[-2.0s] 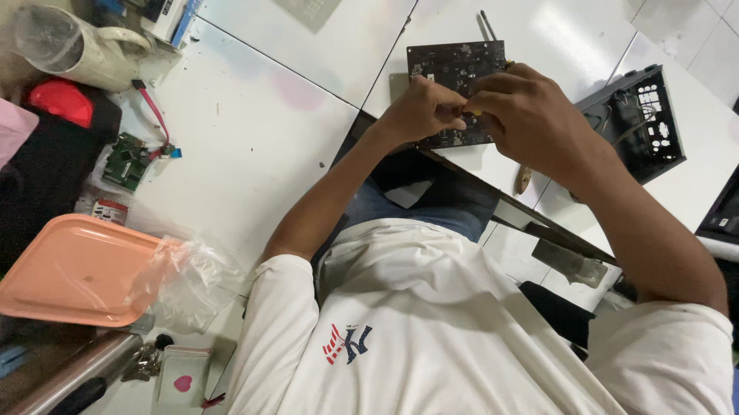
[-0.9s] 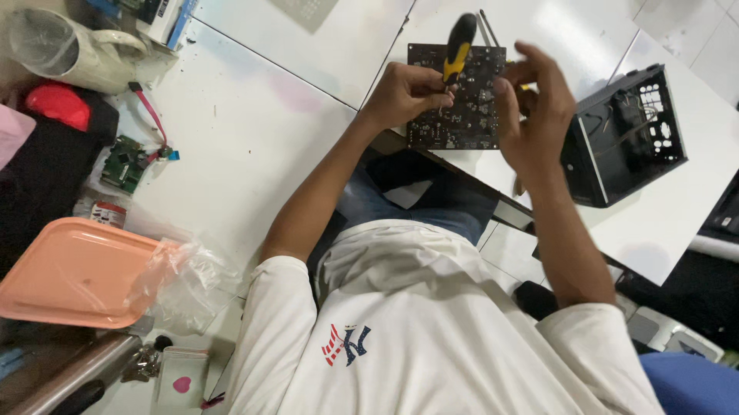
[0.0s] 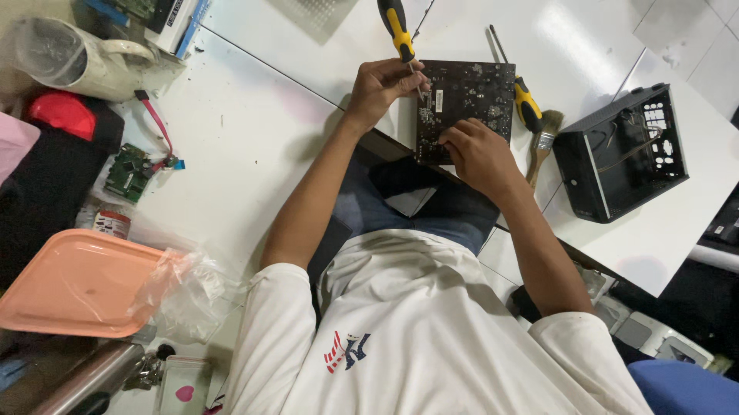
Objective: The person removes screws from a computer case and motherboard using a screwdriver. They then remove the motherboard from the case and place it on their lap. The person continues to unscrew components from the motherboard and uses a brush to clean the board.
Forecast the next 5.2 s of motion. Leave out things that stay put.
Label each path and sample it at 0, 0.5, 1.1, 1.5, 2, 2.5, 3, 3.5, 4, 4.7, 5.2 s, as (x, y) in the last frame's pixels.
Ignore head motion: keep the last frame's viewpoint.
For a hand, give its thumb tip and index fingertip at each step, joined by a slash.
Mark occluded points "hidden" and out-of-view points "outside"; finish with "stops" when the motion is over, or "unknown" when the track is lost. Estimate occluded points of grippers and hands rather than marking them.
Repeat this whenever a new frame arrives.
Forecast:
yellow and black screwdriver: (402, 41) (391, 31) (525, 113) (524, 115) (525, 117) (520, 120) (518, 126) (510, 134) (503, 137) (508, 125) (503, 128)
left hand: (421, 79)/(424, 68) (414, 69)/(417, 57) (496, 138)/(491, 141) (499, 140)/(501, 135) (501, 141)/(503, 134) (498, 145)/(500, 137) (504, 148)/(481, 142) (493, 148)/(494, 138) (494, 146)/(495, 132) (502, 151)/(485, 136) (499, 143)/(485, 136)
right hand: (448, 140)/(443, 141) (458, 52)/(448, 36) (511, 117)/(525, 101) (510, 122)/(531, 105) (514, 123)/(535, 108) (508, 127)/(531, 115) (512, 118)/(532, 132) (539, 146)/(513, 126) (507, 134)/(511, 126) (518, 116)/(531, 116) (502, 139)/(505, 114)

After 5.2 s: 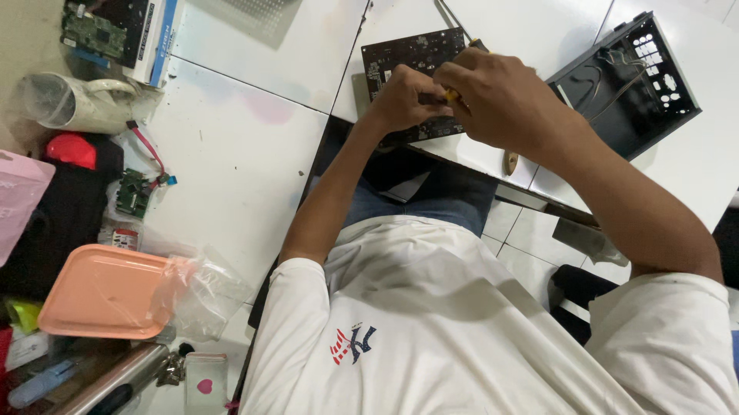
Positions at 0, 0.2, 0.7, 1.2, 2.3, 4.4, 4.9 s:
yellow and black screwdriver: (451, 95) (451, 97) (453, 85) (348, 47) (293, 35) hidden hidden
left hand: (457, 111)/(442, 108) (459, 117)/(448, 105) (453, 108)/(446, 102) (365, 72)/(367, 64) (318, 56)/(322, 56) unknown
right hand: (444, 105)/(444, 79) (455, 90)/(459, 93) (443, 94)/(443, 54) (432, 118)/(435, 117) (434, 121)/(440, 117) (477, 147)/(486, 169) outside

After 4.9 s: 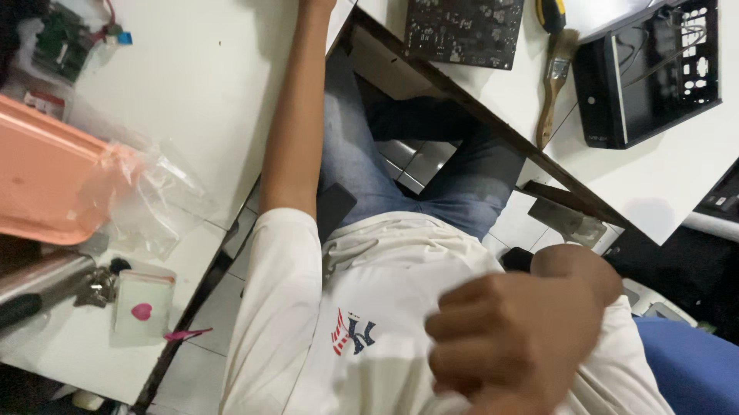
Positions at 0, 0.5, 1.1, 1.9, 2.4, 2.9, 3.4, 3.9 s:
yellow and black screwdriver: hidden outside outside (536, 42) (557, 16) (538, 18) (535, 18) (523, 27)
motherboard: (464, 21) (464, 21) (464, 21) (464, 21) (468, 1) outside outside (431, 18)
black heatsink with fan and silver base: hidden hidden hidden hidden hidden outside outside (437, 17)
left hand: outside/(380, 17) outside outside (503, 48)/(523, 22) (447, 41)/(482, 23) outside outside outside
right hand: (449, 387)/(432, 385) outside (504, 40)/(528, 21) (561, 40)/(544, 22) (562, 22)/(548, 26) (544, 21)/(537, 26) (541, 24)/(539, 23) (517, 28)/(534, 19)

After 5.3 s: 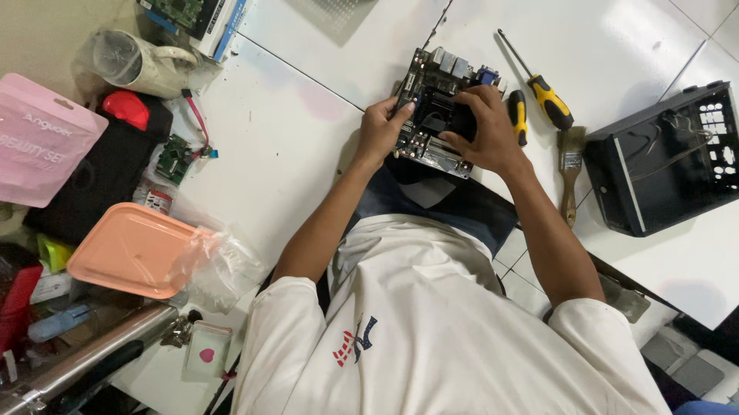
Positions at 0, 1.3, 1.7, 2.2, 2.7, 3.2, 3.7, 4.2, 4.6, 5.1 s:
motherboard: (445, 113) (453, 113) (456, 110) (476, 129) stops
black heatsink with fan and silver base: (446, 113) (557, 94) (548, 103) (507, 129) (500, 131) (481, 144) (481, 149) (478, 153) (485, 143) (495, 143)
left hand: (413, 104)/(414, 103) (425, 113)/(413, 96) (417, 108)/(408, 90) (527, 116)/(523, 78) (512, 130)/(509, 78) (499, 109)/(492, 99) (488, 126)/(493, 105) (495, 122)/(489, 111) (499, 169)/(512, 86) (505, 177)/(514, 83)
right hand: (440, 135)/(453, 100) (611, 76)/(553, 54) (589, 80)/(530, 57) (551, 96)/(489, 82) (539, 98)/(484, 84) (521, 108)/(472, 96) (520, 119)/(476, 107) (514, 120)/(474, 109) (516, 117)/(479, 106) (518, 116)/(487, 105)

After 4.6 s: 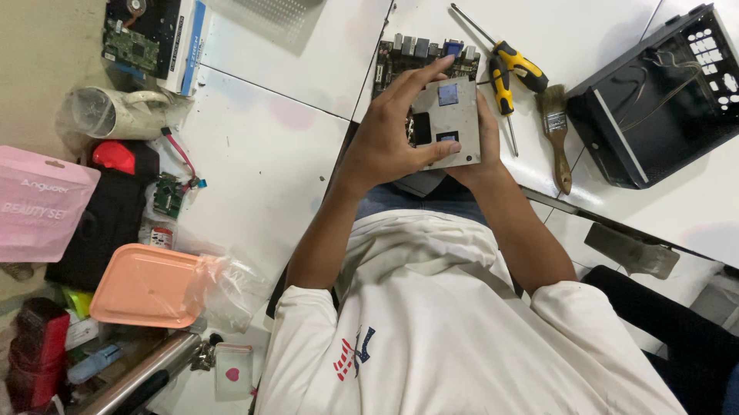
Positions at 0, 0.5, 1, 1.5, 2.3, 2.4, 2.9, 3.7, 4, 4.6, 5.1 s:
black heatsink with fan and silver base: (446, 122) (453, 120) (465, 98) (422, 70) (378, 79) (379, 82) (381, 83) (394, 109) (396, 114) (384, 105) (391, 94)
wooden-handled paintbrush: (557, 134) (557, 134) (557, 134) (557, 134) (550, 136) (559, 142) (525, 155) (493, 163) (530, 151) (475, 184) (525, 133)
left hand: (459, 145)/(450, 60) (463, 154)/(448, 57) (464, 149)/(465, 43) (407, 117)/(395, 23) (336, 92)/(351, 21) (340, 93)/(347, 20) (348, 91)/(363, 30) (377, 139)/(385, 47) (384, 138)/(389, 61) (319, 95)/(369, 40) (341, 74)/(385, 38)
right hand: (476, 89)/(438, 85) (476, 87)/(444, 83) (520, 61)/(472, 55) (484, 81)/(450, 89) (549, 159)/(571, 135) (555, 160)/(575, 136) (517, 186)/(515, 143) (498, 146)/(476, 133) (562, 145)/(529, 132) (493, 175)/(479, 161) (545, 130)/(531, 121)

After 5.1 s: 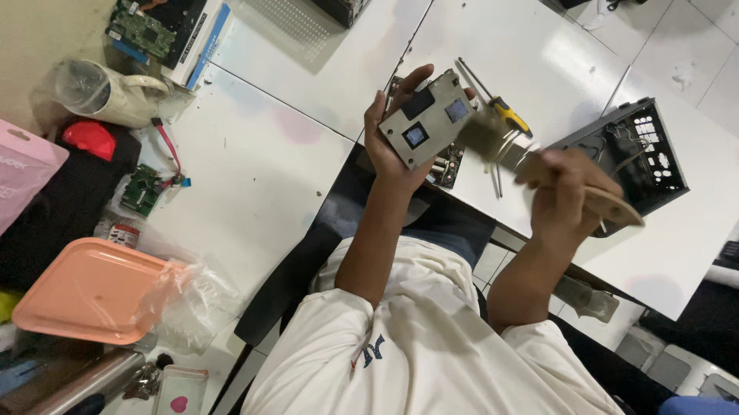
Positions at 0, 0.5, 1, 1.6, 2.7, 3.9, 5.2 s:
black heatsink with fan and silver base: (426, 120) (439, 128) (457, 135) (463, 115) (425, 104) (430, 101) (432, 99)
wooden-handled paintbrush: (543, 171) (554, 139) (505, 153) (496, 153) (485, 178) (494, 160) (495, 177)
left hand: (383, 94)/(431, 70) (402, 95)/(450, 78) (442, 130)/(471, 92) (427, 92)/(393, 56) (409, 117)/(418, 93) (391, 93)/(440, 77) (428, 97)/(428, 60)
right hand: (556, 171)/(542, 162) (565, 141)/(548, 138) (502, 161)/(494, 142) (472, 154)/(493, 144) (489, 184)/(476, 181) (506, 158)/(489, 169) (497, 151)/(486, 173)

